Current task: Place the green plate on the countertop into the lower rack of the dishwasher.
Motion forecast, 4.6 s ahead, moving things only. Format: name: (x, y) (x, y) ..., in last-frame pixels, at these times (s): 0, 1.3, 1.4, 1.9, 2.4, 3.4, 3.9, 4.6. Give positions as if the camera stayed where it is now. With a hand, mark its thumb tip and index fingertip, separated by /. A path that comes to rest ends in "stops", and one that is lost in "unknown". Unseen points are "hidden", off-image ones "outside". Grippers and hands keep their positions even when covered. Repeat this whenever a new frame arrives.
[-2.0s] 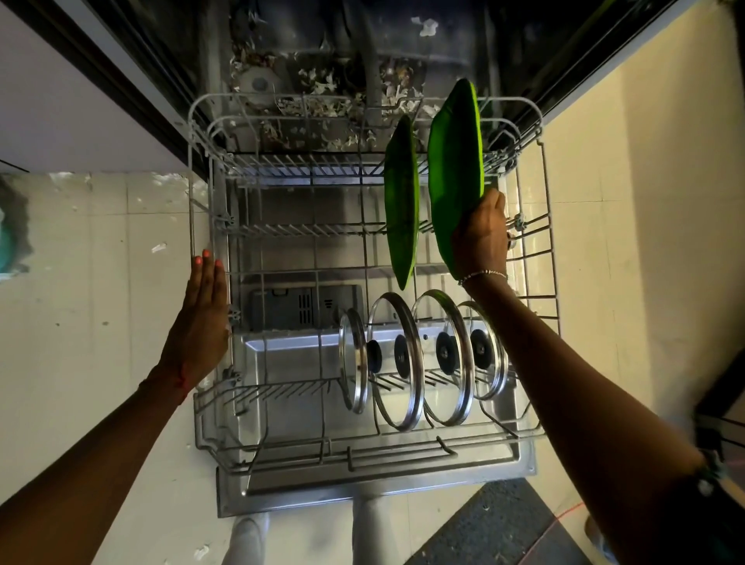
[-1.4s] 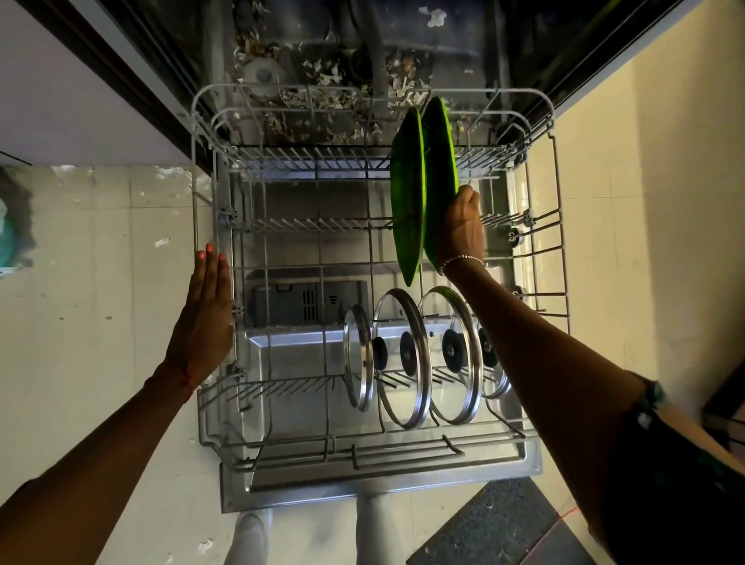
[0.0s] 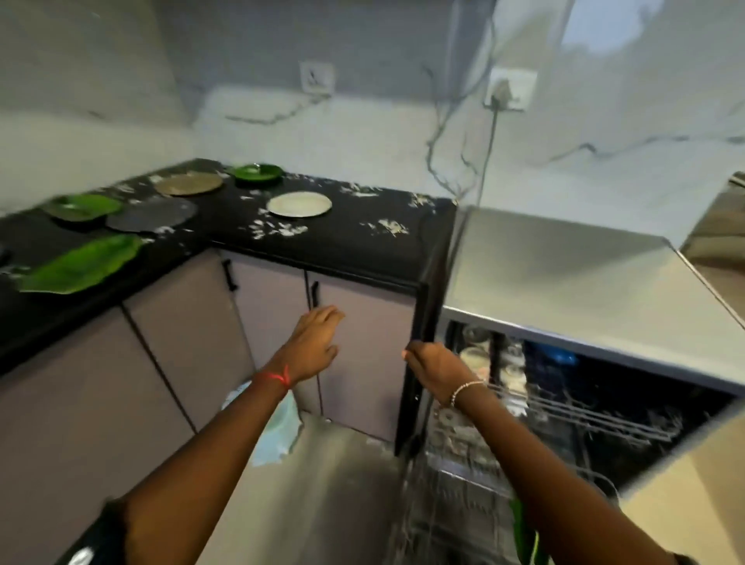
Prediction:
green leaf-shaped plate: (82, 207) (82, 207) (82, 207) (82, 207) (76, 203) (102, 153) (201, 227) (474, 433)
green leaf-shaped plate: (82, 264) (82, 264) (82, 264) (88, 269) (76, 256) (36, 226) (112, 261) (344, 415)
left hand: (339, 341)/(344, 305) (4, 265)/outside (12, 265)/(2, 249) (64, 260)/(61, 260) (52, 250)/(52, 250) (13, 219)/(6, 216) (95, 259)/(92, 262) (324, 409)/(320, 402)
right hand: (402, 348)/(409, 359) (99, 197)/(109, 210) (97, 198)/(105, 208) (92, 189)/(105, 197) (89, 205)/(106, 194) (128, 146)/(132, 138) (231, 230)/(249, 231) (499, 472)/(504, 469)

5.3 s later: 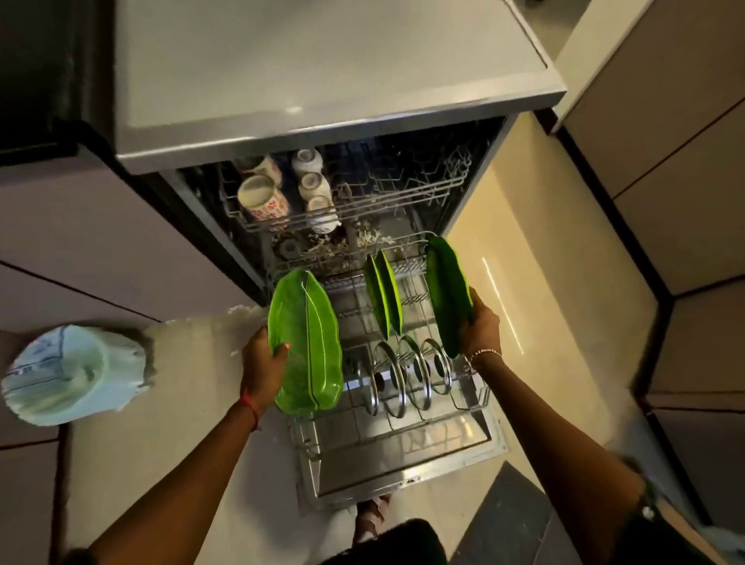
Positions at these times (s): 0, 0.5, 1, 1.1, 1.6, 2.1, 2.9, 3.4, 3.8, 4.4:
green leaf-shaped plate: (448, 294) (422, 285) (414, 278) (409, 280) (399, 285) stops
green leaf-shaped plate: (305, 343) (343, 309) (343, 311) (343, 310) (340, 307) (332, 310) (433, 270) (419, 277) stops
left hand: (284, 346)/(279, 334) (333, 313)/(325, 308) (333, 316)/(326, 311) (333, 315)/(325, 310) (330, 312)/(321, 310) (324, 317)/(316, 312) (340, 340)/(325, 325) (333, 349)/(320, 333) (330, 350)/(316, 334) (322, 347)/(310, 329)
right hand: (466, 319)/(469, 287) (432, 306)/(435, 283) (422, 295)/(425, 275) (418, 293)/(419, 275) (405, 304)/(408, 282) (381, 295)/(388, 286) (450, 281)/(443, 280) (432, 283)/(429, 276) (425, 281)/(424, 275) (433, 278)/(429, 271)

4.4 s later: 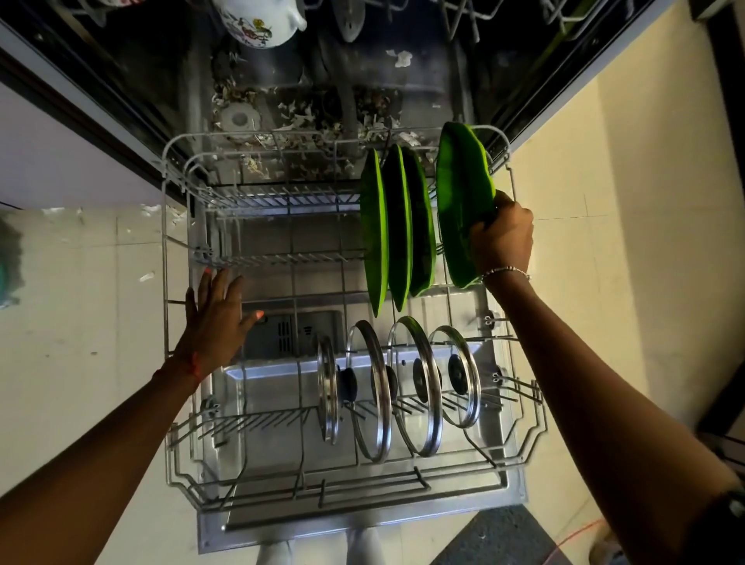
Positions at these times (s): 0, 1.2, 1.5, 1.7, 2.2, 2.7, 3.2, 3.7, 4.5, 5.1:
green leaf-shaped plate: (464, 204) (458, 218) (445, 218) (441, 221) (443, 220) (438, 268) stops
left hand: (256, 310)/(239, 271) (213, 321)/(204, 271) (214, 320)/(204, 272) (215, 320)/(205, 272) (215, 321)/(201, 271) (180, 313)/(156, 249) unknown
right hand: (495, 220)/(487, 204) (486, 223)/(480, 211) (462, 222)/(462, 211) (456, 225)/(456, 218) (439, 225)/(455, 218) (388, 211)/(432, 171) unknown

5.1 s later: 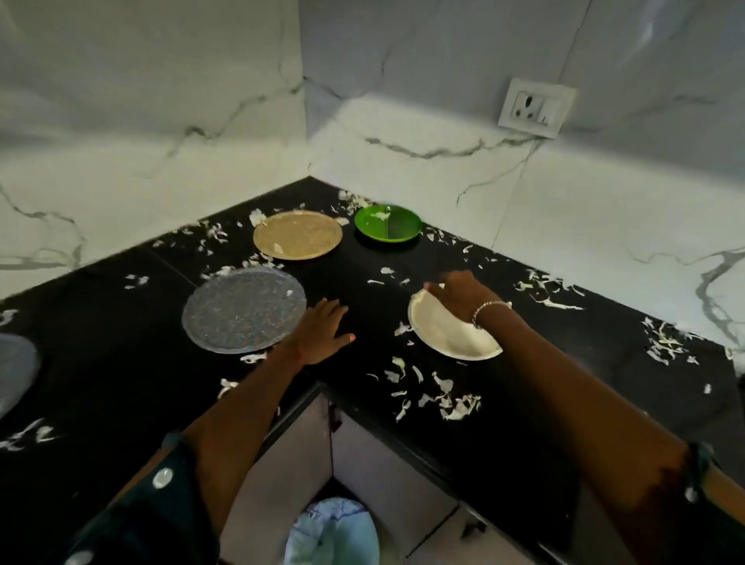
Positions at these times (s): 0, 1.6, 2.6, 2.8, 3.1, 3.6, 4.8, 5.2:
small round green plate: (388, 222) (403, 231) outside outside hidden hidden outside outside
left hand: (353, 334)/(345, 303) (365, 297)/(356, 279) (372, 520)/(362, 463) outside outside outside outside outside
right hand: (426, 283)/(435, 293) (422, 236)/(425, 238) outside outside unknown

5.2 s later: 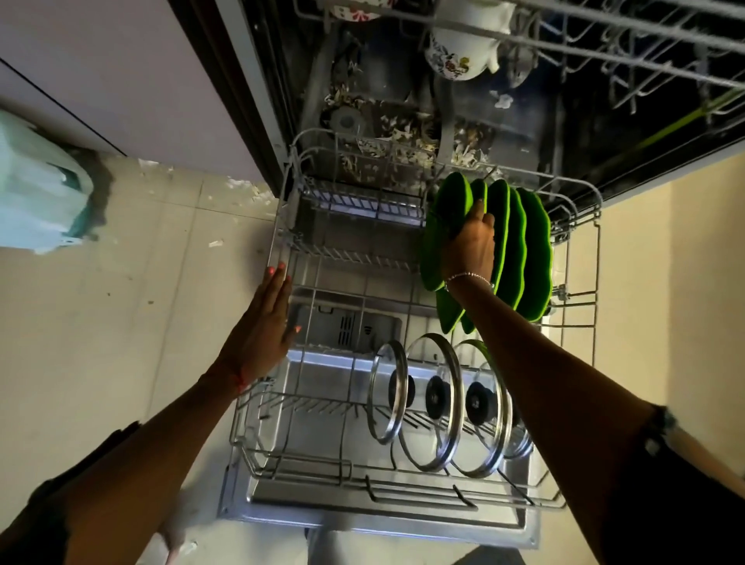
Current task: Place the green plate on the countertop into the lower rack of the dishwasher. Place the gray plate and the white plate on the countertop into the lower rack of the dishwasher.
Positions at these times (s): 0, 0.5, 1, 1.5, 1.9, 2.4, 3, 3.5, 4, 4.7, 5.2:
small round green plate: (445, 230) (439, 229) (436, 228) (433, 214) stops
left hand: (294, 328)/(287, 276) (297, 330)/(287, 278) (297, 328)/(284, 273) (182, 312)/(168, 250) unknown
right hand: (451, 222)/(481, 198) (431, 221)/(459, 213) (425, 223)/(469, 203) (261, 233)/(293, 181) unknown

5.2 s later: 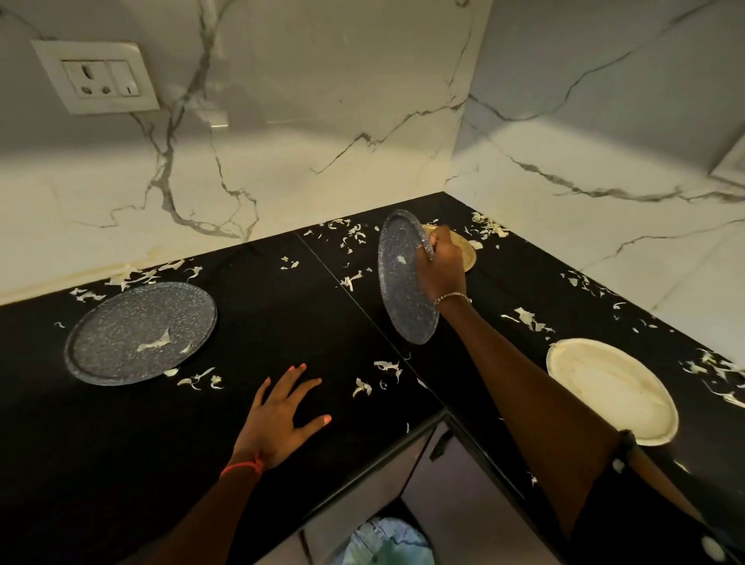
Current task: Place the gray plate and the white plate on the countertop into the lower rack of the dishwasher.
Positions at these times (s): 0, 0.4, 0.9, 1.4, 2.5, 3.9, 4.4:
gray speckled plate: (407, 276) (461, 307) outside hidden hidden outside outside
left hand: (327, 420)/(322, 375) (328, 413)/(318, 374) outside/(270, 534) outside outside unknown
right hand: (426, 242)/(426, 236) (485, 270)/(494, 266) outside unknown

